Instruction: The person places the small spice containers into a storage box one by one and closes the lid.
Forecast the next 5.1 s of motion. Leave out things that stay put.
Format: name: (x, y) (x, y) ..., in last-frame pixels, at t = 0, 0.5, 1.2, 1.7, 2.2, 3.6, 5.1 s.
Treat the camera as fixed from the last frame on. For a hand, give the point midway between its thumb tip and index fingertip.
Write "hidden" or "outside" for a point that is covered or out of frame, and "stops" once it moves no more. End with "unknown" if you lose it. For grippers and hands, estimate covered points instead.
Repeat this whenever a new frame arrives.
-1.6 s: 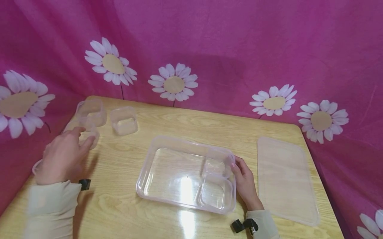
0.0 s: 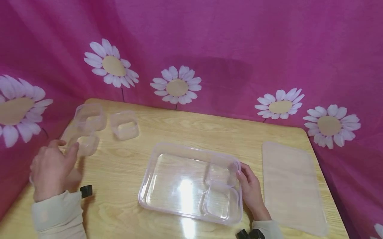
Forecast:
small clear plastic container: (55, 177) (55, 177) (62, 173) (62, 171) (61, 171) (58, 143) (156, 144)
left hand: (78, 143) (80, 154) (86, 151) (86, 151) (87, 154) (71, 142) (163, 157)

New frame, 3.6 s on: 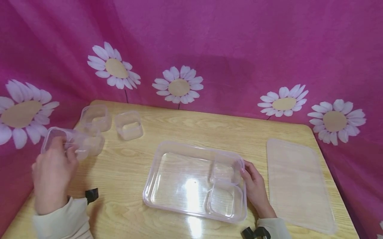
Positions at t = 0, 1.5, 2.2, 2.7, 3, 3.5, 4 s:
small clear plastic container: (65, 145) (158, 144) (176, 163) (185, 172) (191, 177) (197, 183) (197, 189)
left hand: (77, 144) (165, 157) (182, 173) (187, 182) (193, 187) (199, 195) (206, 207)

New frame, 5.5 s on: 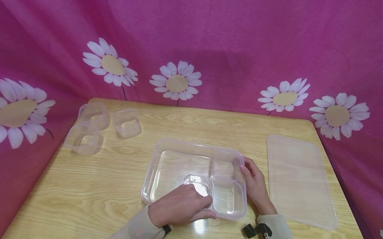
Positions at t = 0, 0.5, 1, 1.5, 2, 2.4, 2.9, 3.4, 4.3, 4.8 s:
left hand: (208, 210) (208, 209) (208, 210) (208, 209) (208, 209) (208, 210) (203, 201) (192, 179) (148, 146) (126, 133)

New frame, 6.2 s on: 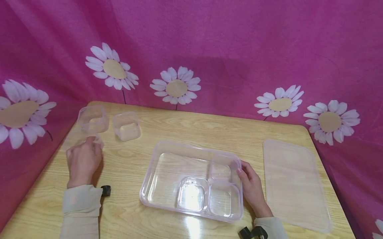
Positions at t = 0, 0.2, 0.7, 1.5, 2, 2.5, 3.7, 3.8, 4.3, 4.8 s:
small clear plastic container: (83, 143) (84, 144) (91, 147) (93, 142) (109, 142) (123, 144) (152, 145) (155, 145) (171, 144) (191, 150)
left hand: (102, 140) (104, 141) (108, 145) (109, 139) (125, 140) (139, 143) (166, 152) (168, 153) (183, 153) (201, 163)

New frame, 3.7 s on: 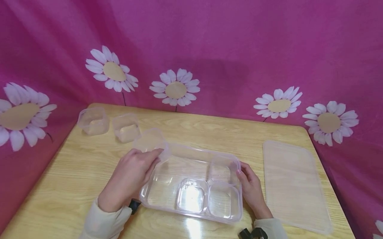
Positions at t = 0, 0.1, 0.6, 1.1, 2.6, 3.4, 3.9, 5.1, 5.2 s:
small clear plastic container: (151, 146) (154, 146) (169, 145) (189, 152) (204, 159) (201, 159) (199, 159) (197, 161) (198, 163)
left hand: (165, 154) (168, 154) (182, 154) (200, 164) (207, 170) (209, 167) (205, 168) (198, 171) (199, 172)

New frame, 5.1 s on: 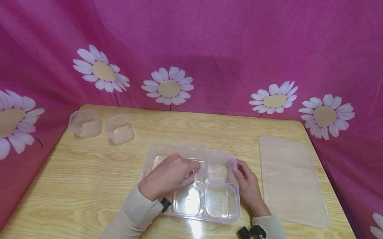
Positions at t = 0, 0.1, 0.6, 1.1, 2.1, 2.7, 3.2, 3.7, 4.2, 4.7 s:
left hand: (193, 171) (194, 173) (196, 175) (198, 180) stops

